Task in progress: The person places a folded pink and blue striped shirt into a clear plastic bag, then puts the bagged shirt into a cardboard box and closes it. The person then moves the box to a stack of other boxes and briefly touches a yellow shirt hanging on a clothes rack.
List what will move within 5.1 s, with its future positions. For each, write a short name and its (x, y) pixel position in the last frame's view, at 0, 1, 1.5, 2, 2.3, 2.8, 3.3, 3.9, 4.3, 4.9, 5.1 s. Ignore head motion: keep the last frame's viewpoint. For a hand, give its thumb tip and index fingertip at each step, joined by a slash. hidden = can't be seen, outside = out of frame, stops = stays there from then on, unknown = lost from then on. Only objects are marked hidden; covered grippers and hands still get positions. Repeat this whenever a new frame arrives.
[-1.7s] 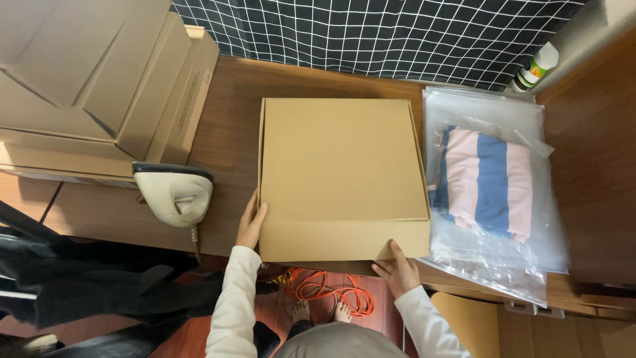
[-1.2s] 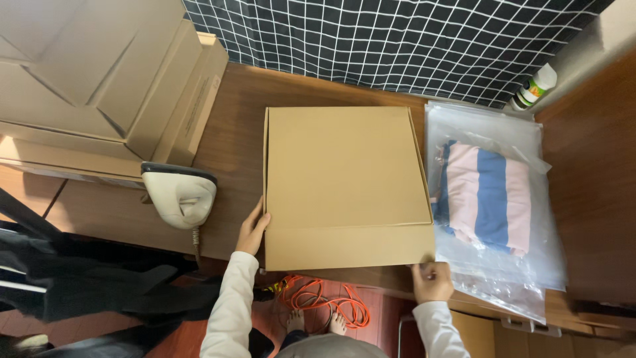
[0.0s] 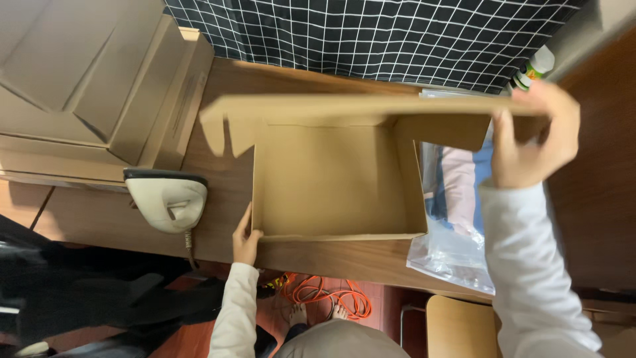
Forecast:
brown cardboard mailer box: (340, 167) (345, 146) (340, 139) (335, 133) stops
pink and blue striped shirt in clear bag: (462, 189) (462, 189) (462, 189) (462, 189) (488, 188) (490, 187) (486, 185) (497, 192) (532, 199) (392, 190) (354, 193)
left hand: (260, 238)/(253, 209) (250, 249)/(244, 220) (255, 244)/(245, 222) (401, 242)/(408, 228) (455, 168)/(444, 157) (441, 158)/(422, 156) (456, 148)/(423, 152) (464, 156)/(450, 154) (489, 161)/(469, 155) (337, 202)/(335, 194) (311, 210)/(309, 202)
right hand: (506, 108)/(524, 98) outside (499, 28)/(501, 18) (552, 274)/(562, 272) (519, 306)/(523, 317) (523, 289)/(522, 303) (514, 282)/(508, 289) (548, 258)/(539, 246) (619, 274)/(608, 257) (523, 198)/(506, 188) (466, 174)/(448, 166)

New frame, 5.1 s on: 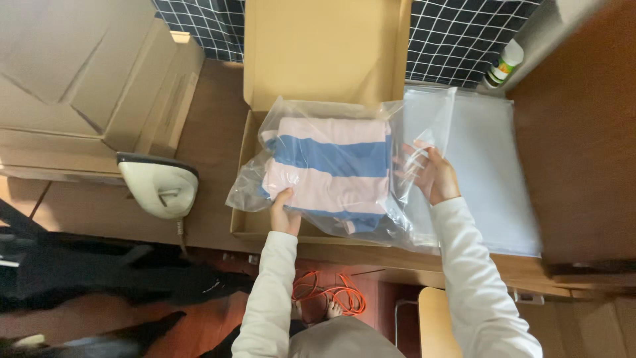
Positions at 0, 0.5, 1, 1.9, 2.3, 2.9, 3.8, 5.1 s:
brown cardboard mailer box: (323, 89) (323, 89) (323, 89) (323, 89) (323, 89) (323, 89) (296, 50) (279, 142)
pink and blue striped shirt in clear bag: (331, 175) (314, 178) (311, 180) (308, 177) (315, 179) (318, 181) (323, 182) hidden
left hand: (293, 195)/(292, 189) (288, 195)/(279, 193) (286, 203)/(287, 212) (371, 202)/(372, 178) (310, 170)/(307, 150) (313, 180)/(306, 156) (255, 71)/(251, 74) (214, 150)/(247, 153)
right hand: (434, 155)/(418, 148) (390, 150)/(377, 146) (379, 165)/(385, 158) (366, 183)/(359, 173) (345, 176)/(346, 158) (338, 180)/(350, 159) (415, 69)/(420, 74) (437, 176)/(414, 164)

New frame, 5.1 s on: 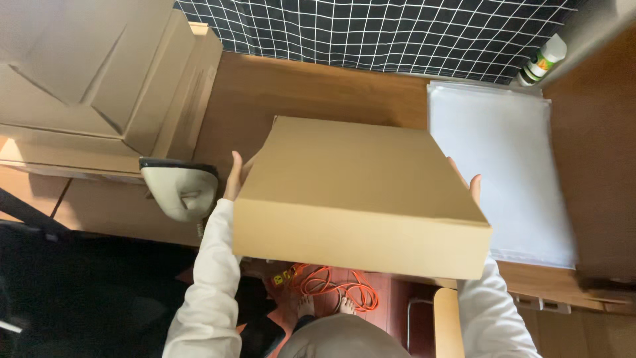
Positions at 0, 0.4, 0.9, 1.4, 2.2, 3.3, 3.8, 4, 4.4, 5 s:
brown cardboard mailer box: (358, 194) (352, 212) (345, 215) (344, 218) (343, 218) (361, 160) (371, 145) (380, 147) (389, 126) (390, 111)
left hand: (238, 153)/(270, 155) (254, 224)/(262, 206) (261, 260)/(253, 250) (263, 261)/(255, 254) (278, 340)/(254, 274) (277, 214)/(271, 193) (275, 190)/(273, 181) (273, 175)/(264, 156) (261, 142)/(255, 118) (270, 61)/(261, 54)
right hand: (478, 189)/(450, 172) (470, 217)/(447, 200) (441, 264)/(443, 243) (424, 261)/(431, 248) (423, 341)/(442, 266) (431, 243)/(440, 216) (478, 203)/(463, 204) (509, 181)/(498, 190) (545, 117)/(550, 158) (546, 64)/(541, 85)

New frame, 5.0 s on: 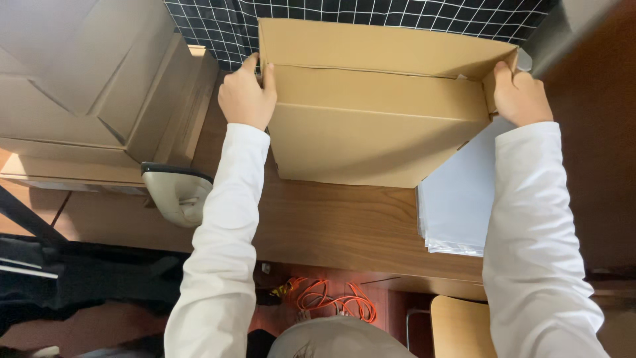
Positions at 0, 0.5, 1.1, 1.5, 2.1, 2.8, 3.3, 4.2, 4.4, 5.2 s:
brown cardboard mailer box: (376, 111) (376, 113) (376, 127) (375, 126) (374, 132) (372, 189) (349, 208) (478, 237) (552, 314) outside
left hand: (269, 71)/(260, 66) (267, 79)/(266, 74) (266, 78)/(279, 83) (272, 103)/(267, 81) (267, 120)/(261, 87) (254, 171)/(255, 161) (268, 233)/(261, 222) (360, 217)/(363, 194) (426, 252)/(433, 229) (475, 332)/(480, 317)
right hand: (506, 68)/(506, 88) (499, 82)/(499, 55) (520, 92)/(491, 88) (496, 121)/(500, 97) (492, 138)/(502, 109) (506, 181)/(483, 175) (434, 244)/(438, 232) outside/(566, 349) outside outside

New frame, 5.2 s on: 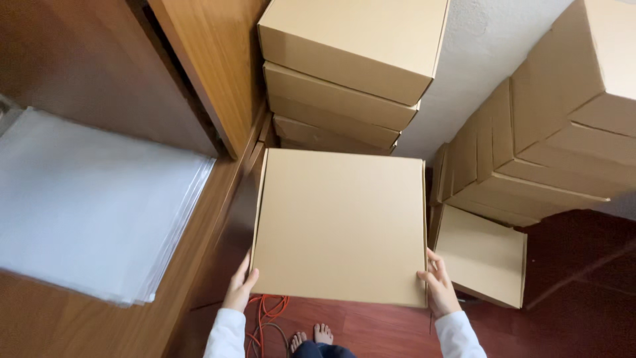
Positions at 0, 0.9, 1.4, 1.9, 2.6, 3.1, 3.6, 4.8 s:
brown cardboard mailer box: (340, 225) (322, 233) (320, 224) (312, 226) (312, 226) hidden hidden hidden
left hand: (258, 276)/(252, 258) (273, 253)/(271, 244) (273, 239)/(273, 229) (262, 258)/(262, 251) outside outside outside outside
right hand: (420, 280)/(425, 257) (362, 267)/(366, 255) (356, 259)/(362, 248) (358, 250)/(360, 242) (318, 254)/(307, 244) (163, 292)/(148, 287) outside unknown

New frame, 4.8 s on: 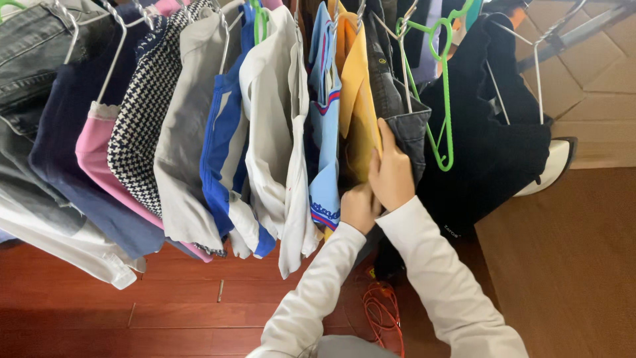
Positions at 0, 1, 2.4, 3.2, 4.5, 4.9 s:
yellow collared shirt: (360, 109) (389, 147) (380, 143) (398, 140) (384, 160) (388, 171)
left hand: (382, 198)/(375, 204) (390, 128)/(395, 110) (427, 131)/(408, 115) (409, 106)/(412, 107) (391, 114)/(395, 119) (393, 119)/(395, 125)
right hand: (375, 157)/(382, 124) (435, 147)/(424, 128) (397, 151)/(439, 134) (439, 143)/(447, 140) (424, 174)/(419, 173) (420, 178)/(417, 166)

